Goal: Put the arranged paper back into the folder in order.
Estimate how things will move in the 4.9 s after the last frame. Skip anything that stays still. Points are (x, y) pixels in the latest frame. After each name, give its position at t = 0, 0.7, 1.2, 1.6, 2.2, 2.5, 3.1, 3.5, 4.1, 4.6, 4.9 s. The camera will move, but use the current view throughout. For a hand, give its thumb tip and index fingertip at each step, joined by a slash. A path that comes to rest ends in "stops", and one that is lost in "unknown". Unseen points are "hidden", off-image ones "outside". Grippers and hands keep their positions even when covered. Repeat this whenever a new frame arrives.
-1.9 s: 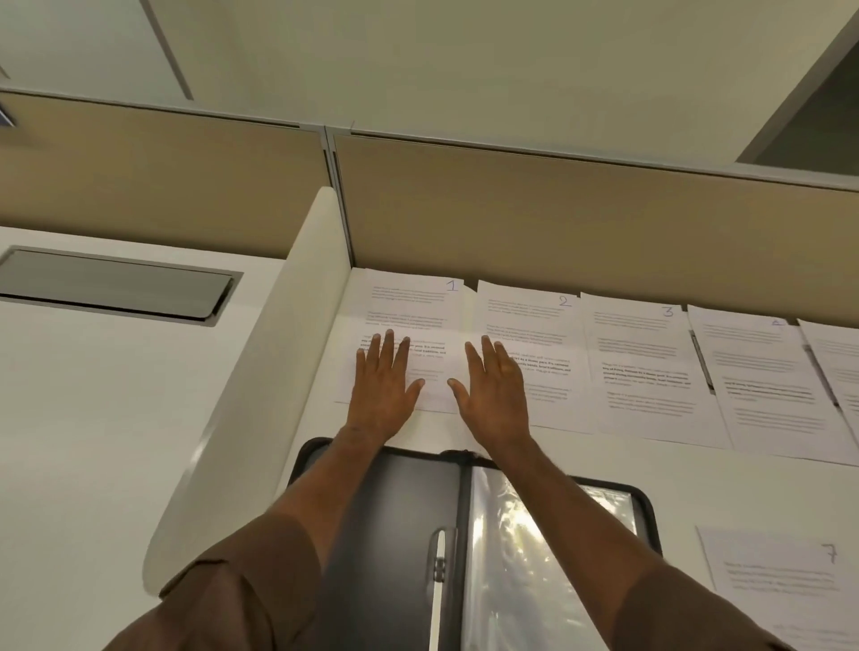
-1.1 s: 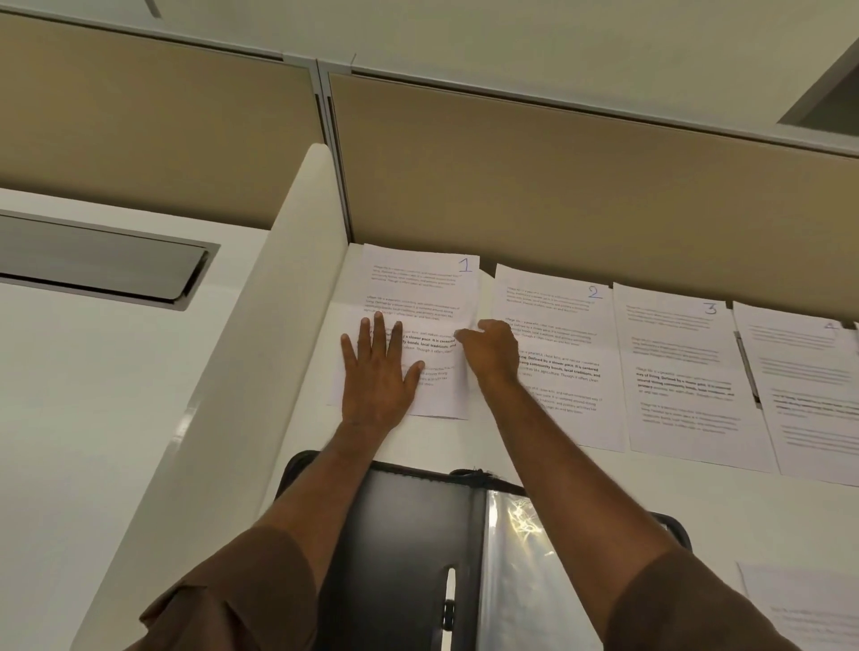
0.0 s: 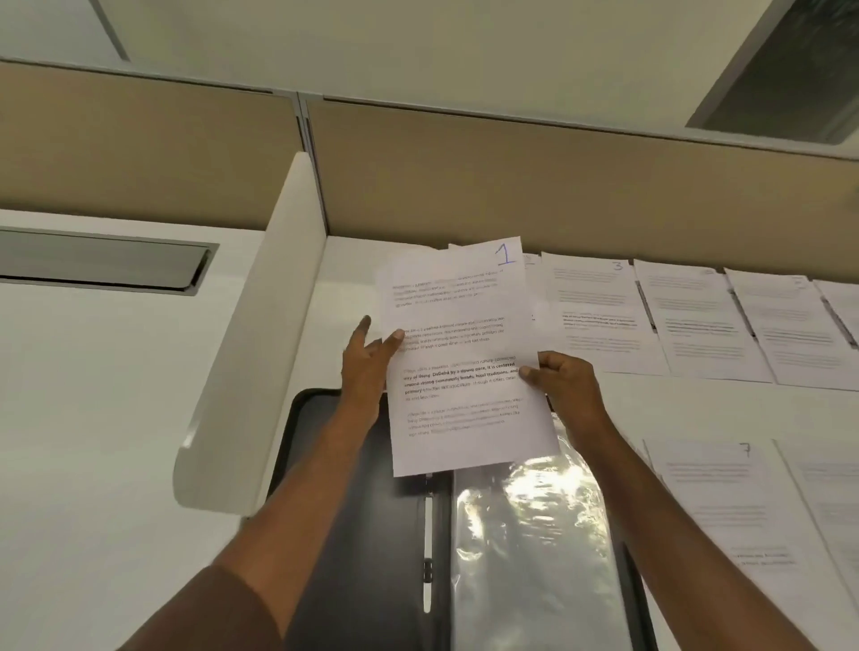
printed sheet numbered 1: (463, 356) (541, 500) (581, 585) (582, 610) (614, 649) (607, 647) outside outside outside outside outside
clear plastic sleeve: (534, 550) (534, 550) (534, 550) (534, 550) (534, 550) (534, 550) (534, 550) (534, 550) (474, 431) (486, 434) (478, 433)
left hand: (402, 332)/(379, 318) (488, 484)/(494, 479) (530, 574)/(529, 558) (530, 600)/(528, 592) (537, 601)/(555, 618) (522, 590)/(537, 606) outside/(541, 628) outside/(533, 638) outside/(521, 643) outside/(520, 650) outside
right hand: (523, 372)/(518, 363) (616, 615)/(613, 594) outside outside outside outside outside outside outside outside outside

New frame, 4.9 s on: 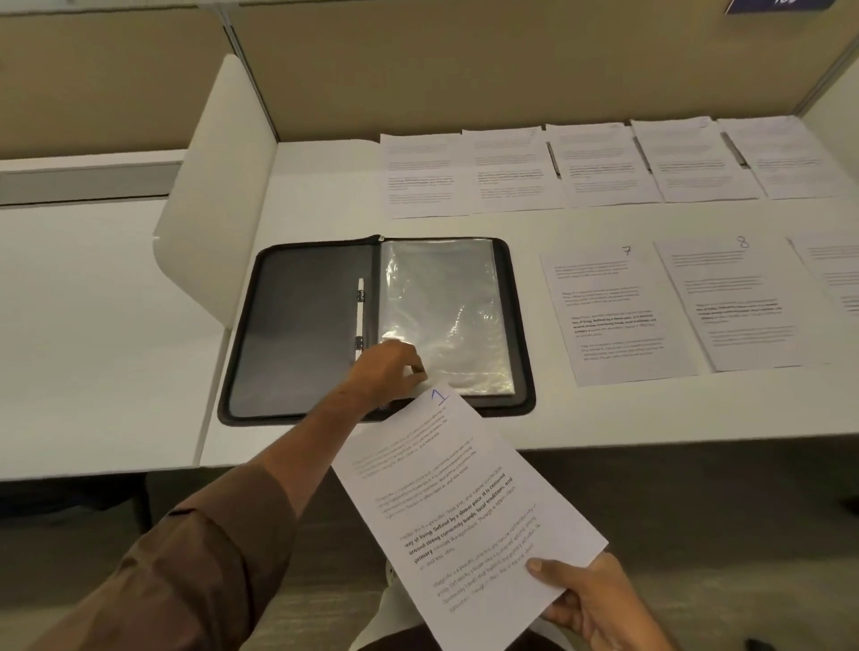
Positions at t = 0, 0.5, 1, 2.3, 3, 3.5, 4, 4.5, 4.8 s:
printed sheet numbered 1: (466, 513) (482, 481) (483, 466) (445, 365) (439, 328) (437, 303) (438, 330) (439, 327) (440, 314)
right hand: (516, 593)/(523, 542) (528, 560)/(542, 533) (518, 547)/(532, 527) (457, 426)/(476, 417) (449, 378)/(473, 369) (446, 358)/(458, 352) (450, 390)/(459, 382) (429, 427)/(428, 404) (415, 407)/(427, 377)

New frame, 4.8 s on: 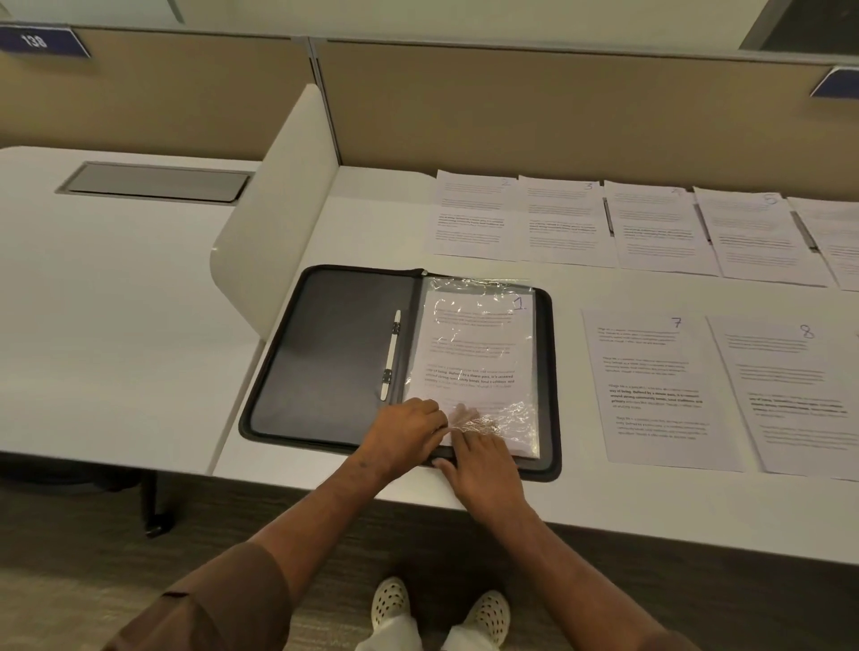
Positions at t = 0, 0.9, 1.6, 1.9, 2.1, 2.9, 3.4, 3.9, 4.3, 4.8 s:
printed sheet numbered 1: (474, 362) (479, 345) (479, 344) (465, 334) (420, 327) (350, 334) stops
clear plastic sleeve: (474, 360) (476, 357) (471, 355) (459, 342) (412, 336) (349, 347) stops
left hand: (447, 428)/(442, 419) (452, 428)/(449, 416) (511, 444)/(482, 395) (460, 389)/(451, 383) (392, 372)/(390, 372) (275, 384)/(247, 365) (400, 294)/(392, 260) (435, 243)/(419, 226) (439, 207)/(421, 205) (451, 212)/(442, 214)
right hand: (434, 456)/(450, 424) (530, 431)/(528, 419) (512, 386)/(515, 376) (516, 353)/(504, 355) (508, 358)/(496, 360) (460, 334)/(455, 330) (460, 298)/(467, 274) (490, 251)/(504, 232) (486, 236)/(504, 223) (485, 237)/(502, 222)

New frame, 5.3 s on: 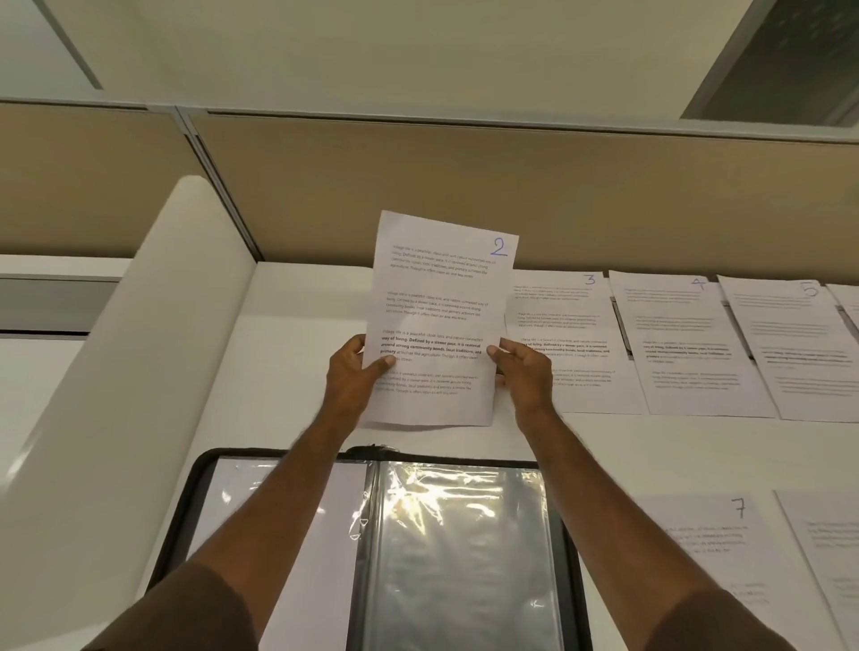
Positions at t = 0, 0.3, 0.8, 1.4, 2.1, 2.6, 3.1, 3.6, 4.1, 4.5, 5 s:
printed sheet numbered 2: (439, 323) (427, 347) (431, 478) outside outside outside outside outside outside outside outside
clear plastic sleeve: (464, 566) (464, 566) (464, 566) (464, 566) (464, 566) (464, 566) (464, 566) (464, 566) (454, 556) (454, 572) (457, 584)
left hand: (395, 359)/(385, 342) (372, 369)/(378, 371) (348, 494)/(355, 496) outside outside outside outside outside outside outside outside
right hand: (488, 350)/(497, 342) (492, 369)/(495, 365) (518, 522)/(518, 512) outside outside outside outside outside outside outside outside

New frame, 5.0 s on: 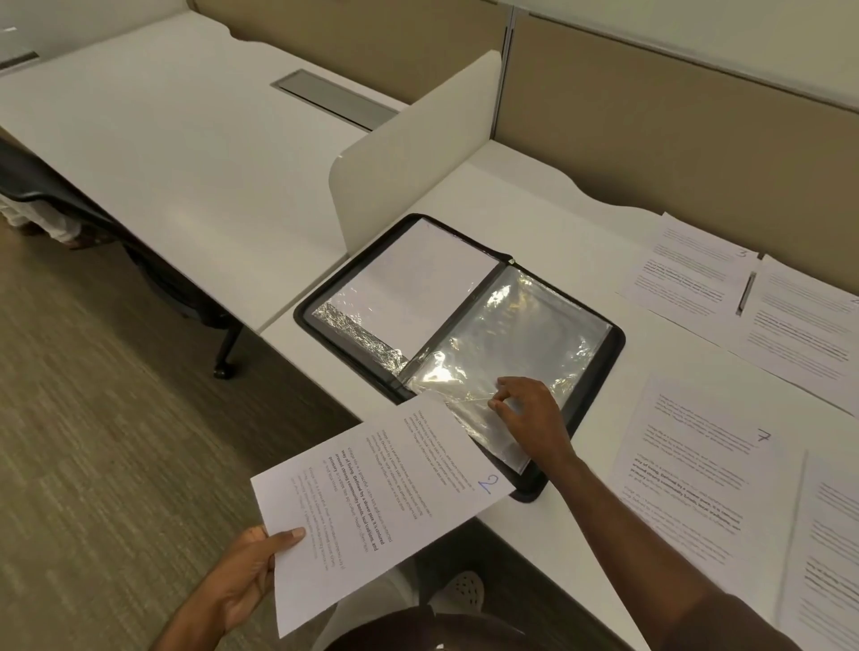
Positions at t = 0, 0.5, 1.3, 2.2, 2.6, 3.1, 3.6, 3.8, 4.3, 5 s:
printed sheet numbered 2: (373, 499) (378, 478) (379, 451) (396, 446) (409, 459) (415, 470) (414, 490) (419, 490) (414, 475) (410, 451)
left hand: (304, 538)/(311, 520) (309, 513)/(312, 501) (310, 503)/(314, 492) (316, 499)/(320, 490) (353, 501)/(350, 490) (359, 504)/(361, 497) (370, 531)/(370, 520) (385, 536)/(383, 523) (337, 480)/(328, 468) (425, 350)/(433, 327)
right hand: (489, 402)/(493, 403) (490, 407)/(493, 404) (491, 411)/(493, 408) (492, 407)/(494, 404) (494, 406)/(496, 402) (465, 456)/(463, 454) (410, 452)/(430, 401) (410, 440)/(431, 389) (421, 408)/(436, 377) (417, 383)/(426, 357)

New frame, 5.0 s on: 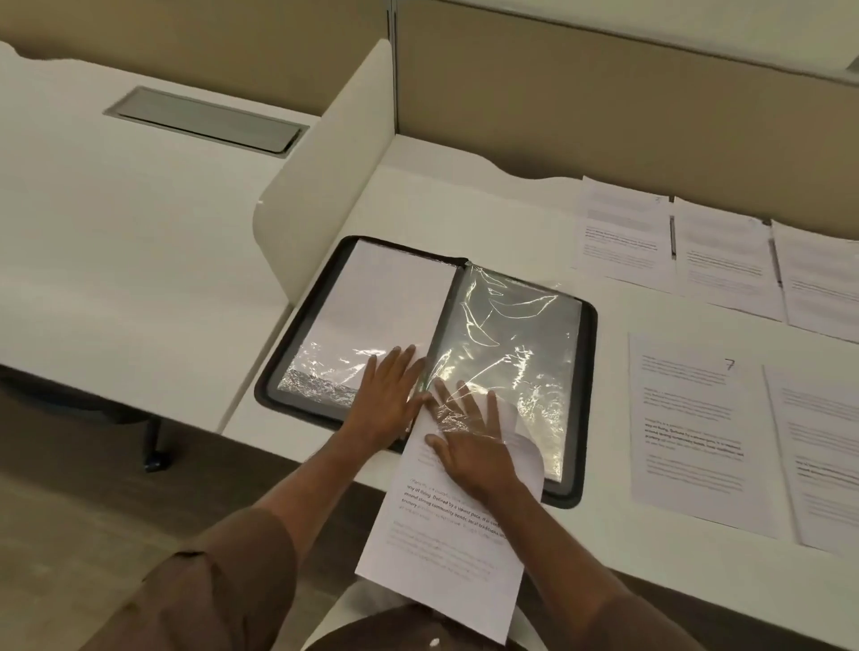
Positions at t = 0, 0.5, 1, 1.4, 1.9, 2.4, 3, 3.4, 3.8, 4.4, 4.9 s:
printed sheet numbered 2: (455, 510) (469, 484) (484, 433) (490, 393) (500, 379) (497, 346) (503, 351) (499, 350) (495, 352) (452, 315) (372, 316)
clear plastic sleeve: (505, 366) (505, 366) (505, 366) (505, 366) (505, 366) (505, 366) (504, 365) (500, 365) (496, 363) (448, 325) (371, 331)
left hand: (425, 391)/(421, 361) (421, 396)/(417, 357) (422, 395)/(419, 359) (422, 395)/(419, 359) (423, 395)/(419, 359) (424, 396)/(418, 358) (431, 406)/(423, 359) (479, 429)/(479, 387) (452, 393)/(465, 378) (400, 328)/(396, 329) (289, 375)/(298, 382)
right hand: (430, 430)/(427, 396) (454, 423)/(459, 396) (453, 436)/(465, 407) (451, 432)/(469, 392) (462, 450)/(476, 417) (471, 408)/(482, 374) (546, 432)/(526, 423) (520, 405)/(494, 404) (559, 400)/(551, 395) (440, 366)/(426, 354) (410, 386)/(406, 358)

